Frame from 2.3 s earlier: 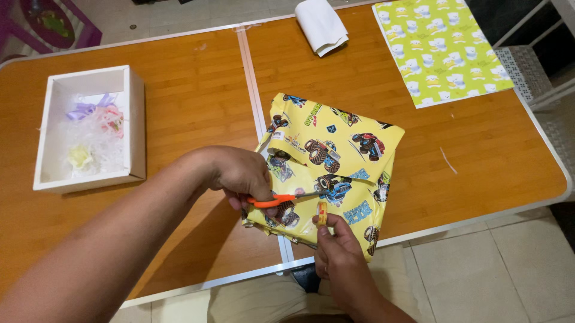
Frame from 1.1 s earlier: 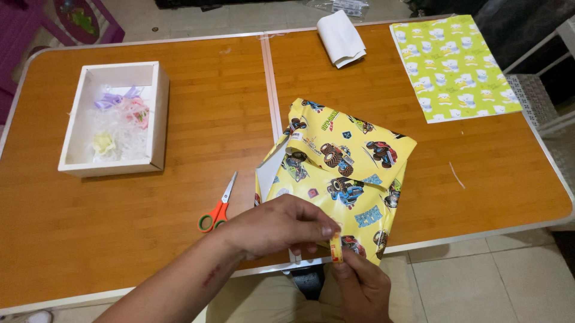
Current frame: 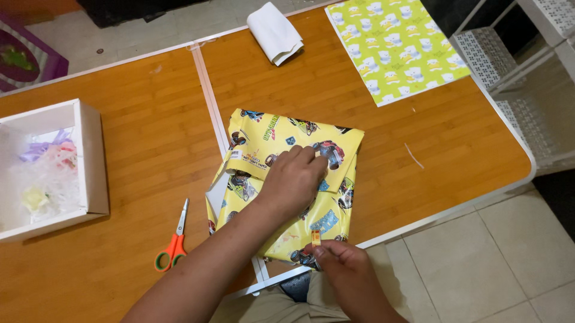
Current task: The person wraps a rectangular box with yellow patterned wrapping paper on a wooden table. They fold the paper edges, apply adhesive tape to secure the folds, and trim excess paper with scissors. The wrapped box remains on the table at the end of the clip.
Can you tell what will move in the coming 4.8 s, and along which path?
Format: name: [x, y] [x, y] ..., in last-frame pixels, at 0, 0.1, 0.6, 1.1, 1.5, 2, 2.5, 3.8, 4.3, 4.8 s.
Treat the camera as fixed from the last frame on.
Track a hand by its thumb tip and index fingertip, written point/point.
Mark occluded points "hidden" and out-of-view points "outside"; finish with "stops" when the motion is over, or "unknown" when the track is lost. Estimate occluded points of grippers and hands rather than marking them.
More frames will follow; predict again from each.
orange-handled scissors: [177, 240] [177, 240] [177, 240] [178, 238] [176, 246] [252, 251] [280, 235] [139, 254] stops
small roll of adhesive tape: [316, 238] [319, 236] [321, 236] [326, 237] [327, 235] [324, 237] [321, 241] [289, 286] [293, 287] [288, 298]
left hand: [321, 173]/[321, 164] [318, 190]/[319, 171] [316, 216]/[317, 169] [186, 262]/[164, 265] [169, 266]/[155, 264] [235, 273]/[235, 273] [265, 253]/[251, 245] [268, 318]/[280, 269] [281, 302]/[290, 279] [274, 289]/[281, 285]
right hand: [317, 250]/[305, 254] [319, 249]/[307, 251] [323, 250]/[309, 247] [328, 251]/[314, 246] [329, 249]/[316, 243] [327, 251]/[311, 246] [324, 255]/[310, 249] [306, 295]/[300, 295] [310, 291]/[295, 284] [309, 299]/[290, 293]

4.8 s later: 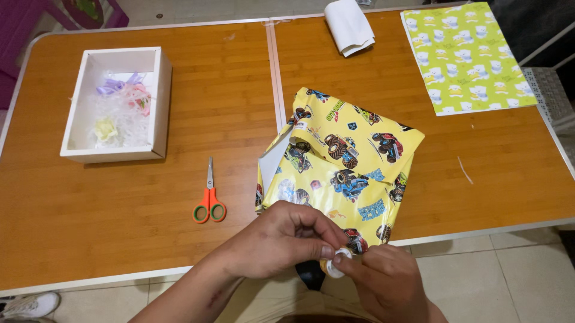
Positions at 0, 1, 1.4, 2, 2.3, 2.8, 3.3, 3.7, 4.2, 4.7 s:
small roll of adhesive tape: [337, 262] [337, 261] [337, 259] [337, 266] [338, 266] [345, 255] [353, 238] [348, 249] [353, 241] [349, 240]
left hand: [329, 249]/[335, 247] [331, 244]/[342, 247] [329, 241]/[328, 238] [332, 249]/[341, 237] [329, 249]/[330, 240] [343, 278]/[344, 238] [347, 253]/[350, 235] [350, 271]/[353, 243] [356, 264]/[346, 247] [353, 260]/[343, 247]
right hand: [350, 269]/[338, 258] [352, 269]/[340, 258] [353, 272]/[343, 263] [353, 274]/[343, 268] [353, 275]/[342, 266] [358, 273]/[346, 260] [367, 241]/[369, 212] [360, 239]/[356, 226] [363, 235]/[360, 218] [359, 233]/[358, 218]

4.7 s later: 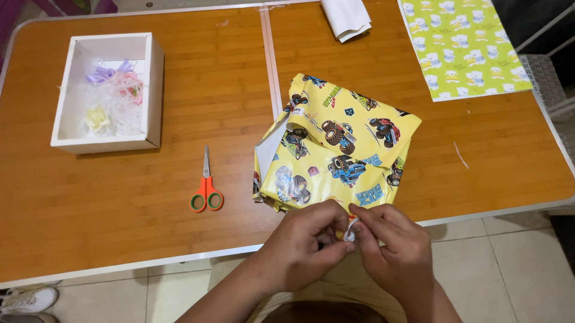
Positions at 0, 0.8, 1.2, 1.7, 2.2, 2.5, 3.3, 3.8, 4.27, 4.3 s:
box wrapped in yellow truck-print paper: [335, 152] [335, 152] [335, 152] [335, 152] [335, 152] [335, 152] [335, 152] [338, 163] stops
small roll of adhesive tape: [348, 228] [347, 227] [350, 224] [349, 224] [346, 225] [348, 227] [350, 238] [235, 156] [220, 154] [220, 154]
left hand: [351, 248]/[341, 235] [351, 244]/[344, 230] [349, 241]/[334, 236] [348, 244]/[335, 231] [345, 242]/[337, 232] [346, 245]/[338, 238] [353, 258]/[338, 254] [228, 151]/[228, 143] [291, 190]/[262, 162] [301, 197]/[268, 165]
right hand: [357, 221]/[356, 205] [358, 221]/[354, 205] [358, 218]/[357, 203] [357, 219]/[357, 203] [355, 221]/[355, 204] [355, 224]/[354, 207] [359, 235]/[355, 219] [332, 139]/[361, 89] [329, 114]/[353, 100] [329, 113]/[354, 99]

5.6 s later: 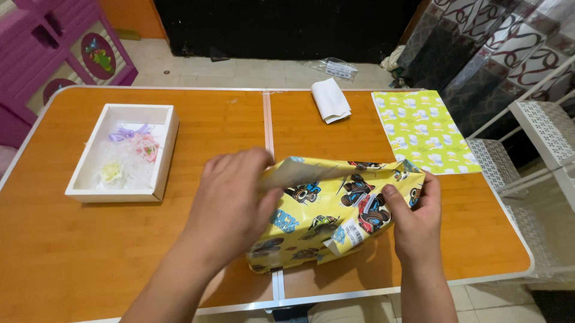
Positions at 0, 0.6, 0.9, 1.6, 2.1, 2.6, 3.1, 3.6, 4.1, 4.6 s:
box wrapped in yellow truck-print paper: [328, 214] [310, 213] [320, 215] [318, 215] [320, 220] [313, 223] [320, 222] [322, 225] [320, 222] [315, 221]
left hand: [277, 196]/[272, 165] [376, 158]/[373, 150] [390, 167]/[398, 158] [377, 241]/[367, 142] [337, 190]/[316, 165] [300, 211]/[287, 193] [218, 193]/[218, 184] [255, 266]/[235, 221] [251, 240]/[238, 211] [335, 260]/[324, 194]
right hand: [389, 187]/[406, 167] [415, 188]/[399, 171] [447, 198]/[401, 164] [410, 172]/[378, 168] [378, 197]/[376, 181] [383, 202]/[382, 177] [390, 191]/[388, 173] [404, 194]/[398, 178] [394, 214]/[398, 209] [385, 206]/[396, 199]

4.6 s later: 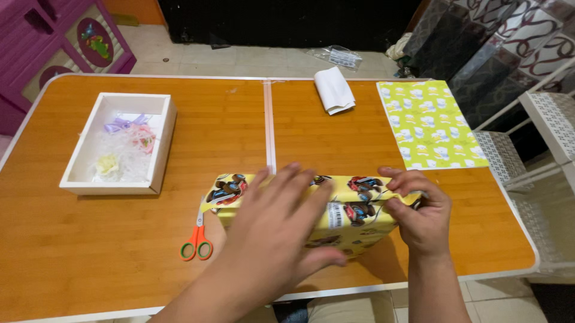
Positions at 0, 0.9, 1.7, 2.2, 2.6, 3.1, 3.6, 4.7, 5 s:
box wrapped in yellow truck-print paper: [314, 218] [307, 216] [302, 218] [309, 221] [312, 219] [313, 211] [316, 214] [307, 223] [308, 223]
left hand: [335, 259]/[323, 192] [342, 224]/[334, 188] [322, 238]/[314, 189] [333, 212]/[313, 190] [321, 171]/[314, 156] [354, 221]/[347, 209] [392, 223]/[367, 222] [396, 209]/[386, 161] [347, 232]/[330, 188]
right hand: [386, 203]/[397, 195] [403, 223]/[402, 216] [353, 229]/[358, 194] [393, 208]/[393, 160] [417, 189]/[393, 169] [434, 198]/[379, 174] [459, 229]/[383, 173] [399, 209]/[385, 188] [403, 194]/[393, 180]

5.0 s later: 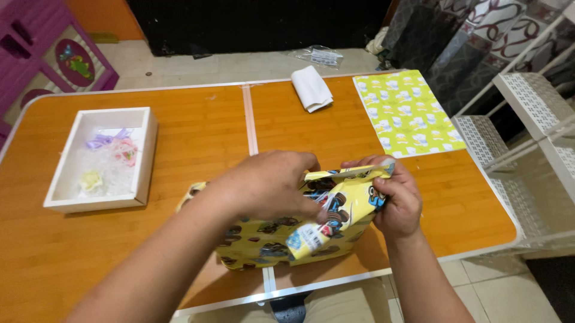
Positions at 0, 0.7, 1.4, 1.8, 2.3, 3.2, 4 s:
box wrapped in yellow truck-print paper: [287, 218] [292, 215] [287, 218] [288, 220] [280, 222] [276, 222] [271, 217]
left hand: [323, 222]/[306, 182] [318, 222]/[308, 204] [310, 205]/[300, 195] [323, 190]/[314, 183] [314, 199]/[314, 190] [316, 228]/[307, 196] [319, 201]/[316, 195]
right hand: [379, 181]/[368, 169] [384, 171]/[374, 153] [375, 166]/[371, 148] [372, 173]/[376, 144] [367, 190]/[361, 182] [369, 203]/[365, 193] [357, 194]/[347, 187]

